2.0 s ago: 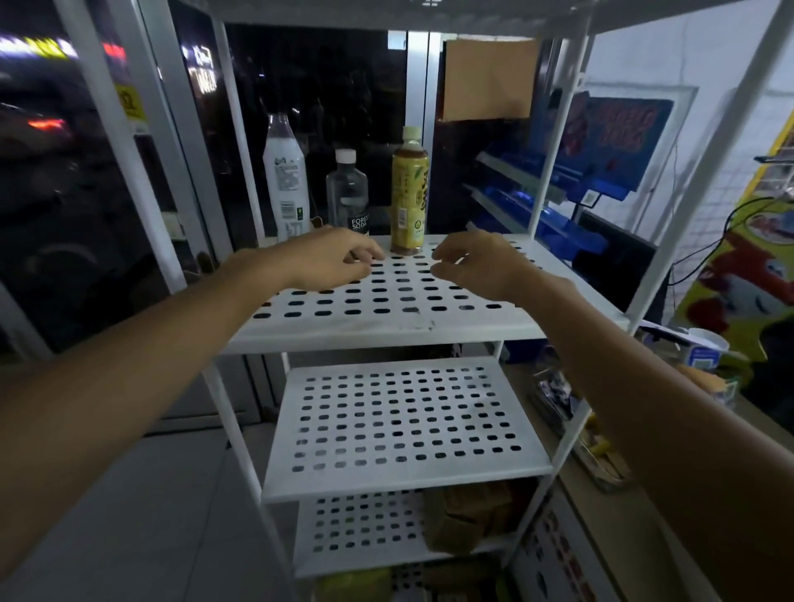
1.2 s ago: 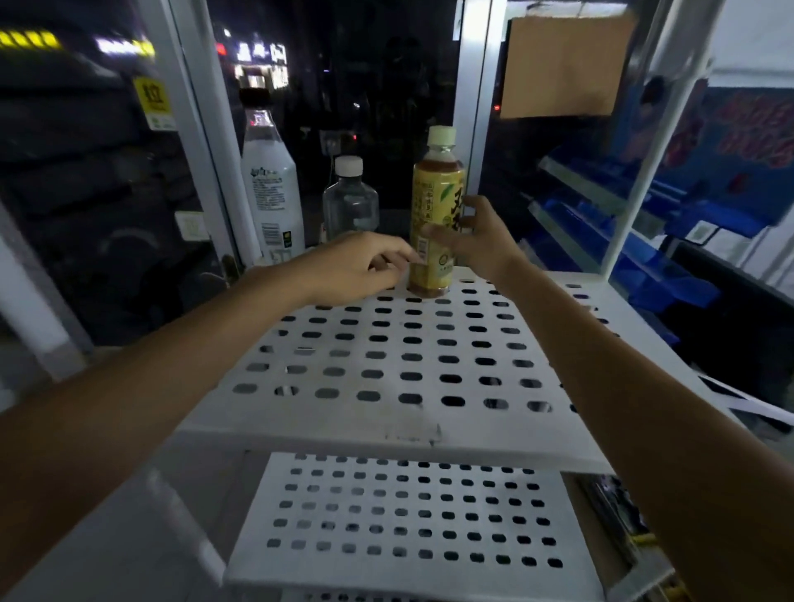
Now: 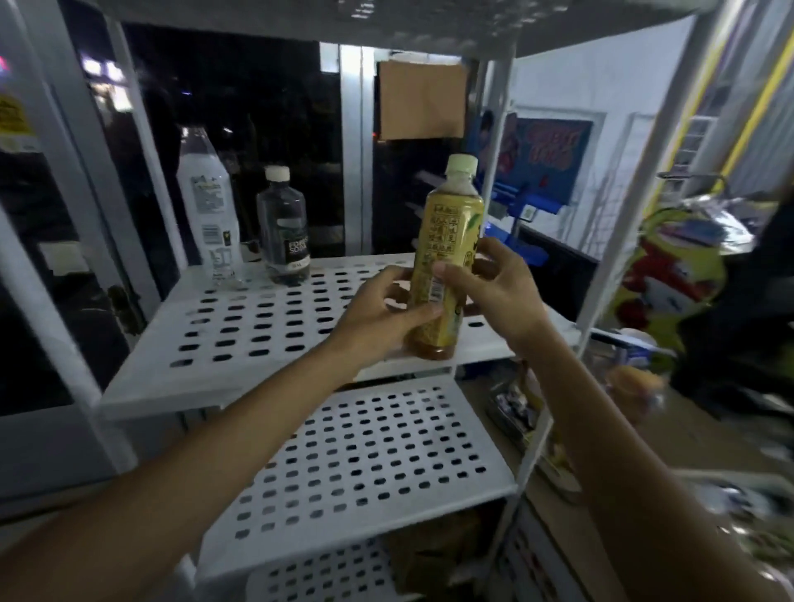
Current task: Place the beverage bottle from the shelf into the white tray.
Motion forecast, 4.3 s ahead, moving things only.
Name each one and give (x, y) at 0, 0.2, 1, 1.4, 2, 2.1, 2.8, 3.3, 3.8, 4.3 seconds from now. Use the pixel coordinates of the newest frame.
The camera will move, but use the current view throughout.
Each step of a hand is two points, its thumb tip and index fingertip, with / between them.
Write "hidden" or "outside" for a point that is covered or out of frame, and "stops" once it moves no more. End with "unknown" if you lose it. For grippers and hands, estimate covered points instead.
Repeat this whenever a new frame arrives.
yellow-label tea bottle: (444, 259) (511, 298) outside outside outside (781, 541) (747, 511) (749, 511) (736, 501) (736, 501)
left hand: (442, 304)/(426, 276) (503, 337)/(487, 309) outside outside outside/(755, 544) (776, 583)/(741, 517) (728, 519)/(720, 474) (722, 511)/(727, 481) (691, 505)/(717, 471) (598, 459)/(601, 429)
right hand: (437, 266)/(451, 247) (498, 303)/(511, 285) outside outside outside outside/(792, 542) (761, 492)/(765, 516) (759, 519)/(767, 520) (747, 522)/(743, 487) (646, 490)/(630, 444)

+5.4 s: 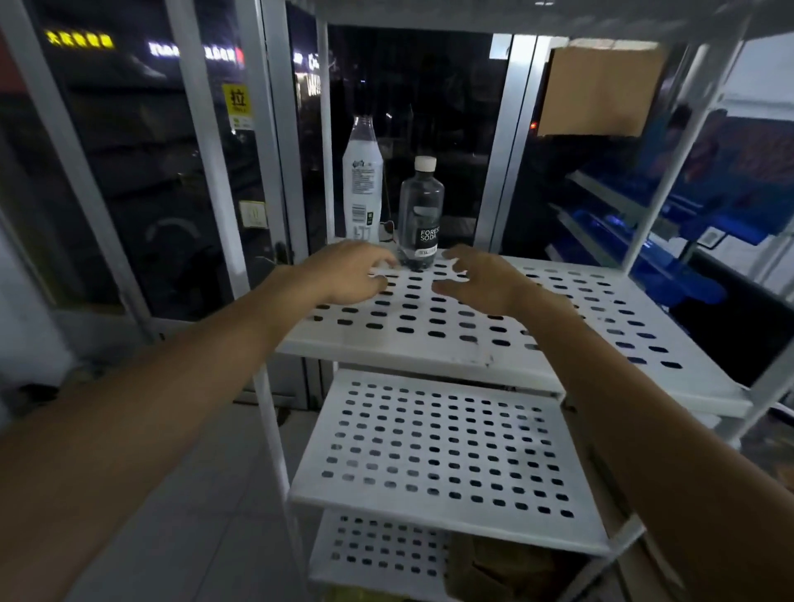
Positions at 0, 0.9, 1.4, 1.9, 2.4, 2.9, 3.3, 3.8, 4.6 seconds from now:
clear Forest Soda bottle with black label: (421, 213) (422, 214) (462, 209) (591, 297) outside outside outside outside outside
left hand: (385, 279)/(398, 260) (382, 259)/(391, 246) (445, 246)/(444, 234) (576, 350)/(569, 315) outside outside outside outside outside
right hand: (432, 284)/(440, 257) (416, 227)/(425, 211) (455, 212)/(476, 199) (665, 263)/(619, 271) outside outside outside outside outside

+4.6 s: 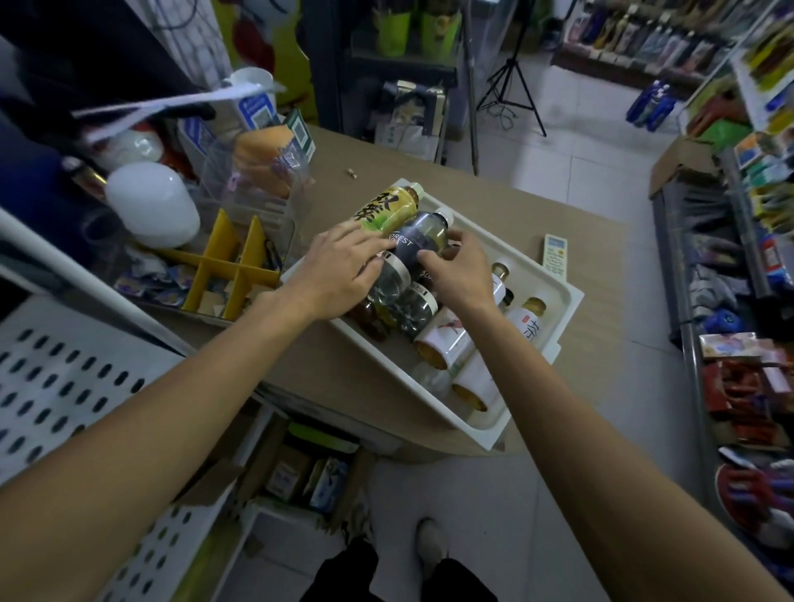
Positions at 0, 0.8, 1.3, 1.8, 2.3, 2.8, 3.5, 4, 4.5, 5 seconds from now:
left hand: (380, 256)/(392, 239) (162, 424)/(178, 376) unknown
right hand: (421, 250)/(440, 234) (244, 409)/(239, 370) unknown

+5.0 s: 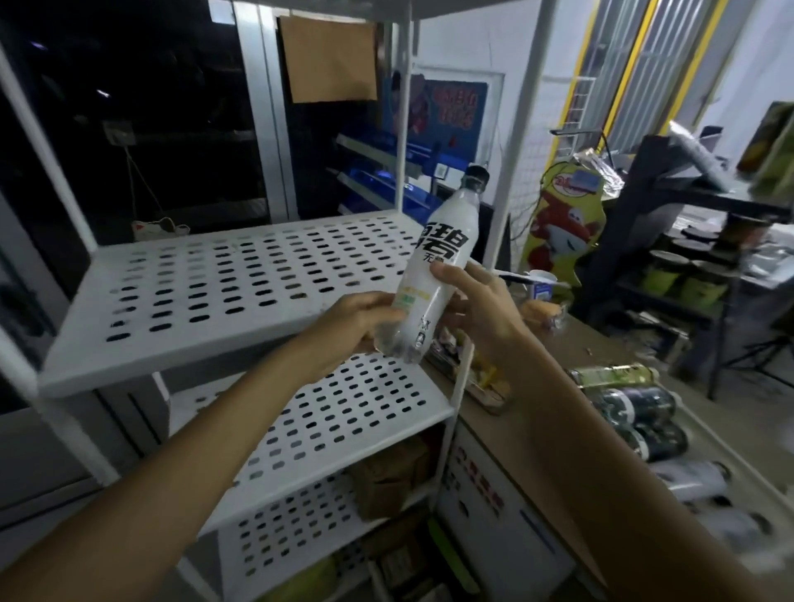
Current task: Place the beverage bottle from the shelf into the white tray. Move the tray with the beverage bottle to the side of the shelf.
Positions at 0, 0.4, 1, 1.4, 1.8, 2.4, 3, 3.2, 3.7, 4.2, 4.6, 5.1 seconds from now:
white Sprite bottle with black cap: (435, 266) (559, 328) (668, 409) (686, 439) (669, 442) (674, 447) (664, 455) stops
white plastic tray: (676, 465) (676, 465) (676, 465) (676, 465) (676, 465) (676, 465) (676, 465) (676, 465) (676, 465) (676, 465) (645, 445) (754, 539)
left hand: (405, 315)/(412, 303) (540, 368)/(536, 347) (676, 457)/(645, 423) (676, 461)/(658, 435) (643, 463)/(659, 446) (642, 469)/(666, 452) (591, 325)/(597, 341) (574, 326)/(579, 346) (583, 346)/(583, 365) (618, 347)/(599, 378) (632, 345)/(604, 378) (704, 390)/(676, 433)
right hand: (430, 273)/(429, 269) (569, 334)/(565, 327) (681, 410)/(685, 412) (685, 433)/(688, 441) (665, 432)/(676, 449) (673, 442)/(681, 451) outside (785, 529)/(788, 541) (782, 539)/(754, 547) outside/(753, 545) outside/(746, 532) outside

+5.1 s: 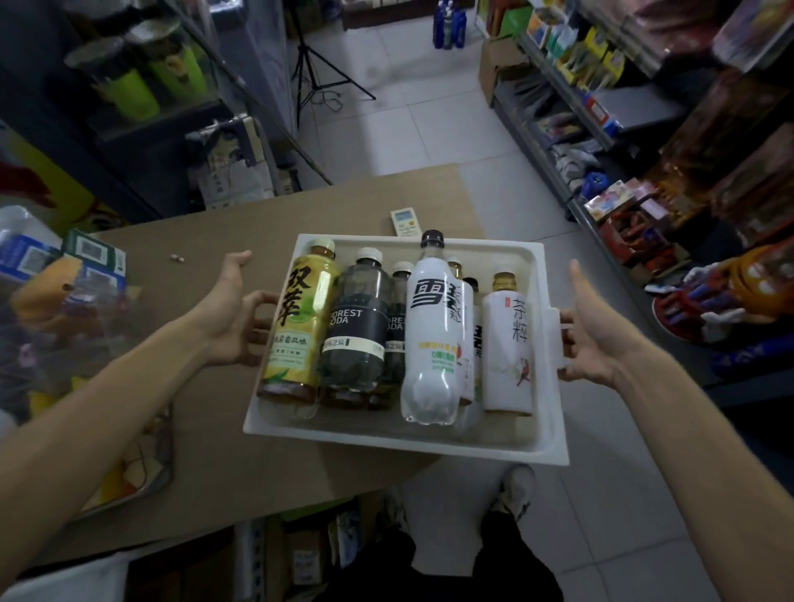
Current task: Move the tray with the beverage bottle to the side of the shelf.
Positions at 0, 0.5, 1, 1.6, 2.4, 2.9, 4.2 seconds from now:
white plastic tray: (409, 348) (585, 287) (587, 181) (575, 70) outside outside outside
left hand: (260, 249)/(297, 300) (458, 186)/(473, 244) (480, 94)/(493, 145) (494, 11)/(499, 51) outside outside outside
right hand: (574, 261)/(527, 316) (770, 193)/(721, 257) (723, 83)/(695, 142) outside/(654, 26) outside outside outside

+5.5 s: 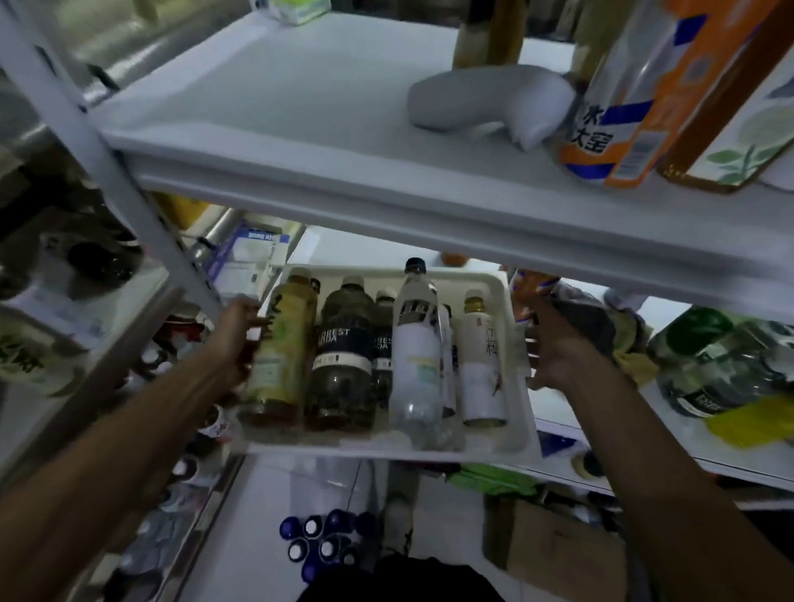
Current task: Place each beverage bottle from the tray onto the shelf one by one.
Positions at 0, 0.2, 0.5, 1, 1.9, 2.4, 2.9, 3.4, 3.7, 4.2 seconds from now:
yellow-label tea bottle: (280, 350) (280, 350) (280, 350) (280, 350) (280, 350) (280, 350) (280, 350) (226, 329) (205, 344) (12, 446)
white plastic tray: (388, 362) (387, 341) (387, 337) (386, 329) (388, 331) stops
left hand: (263, 303)/(277, 321) (270, 270)/(288, 288) unknown

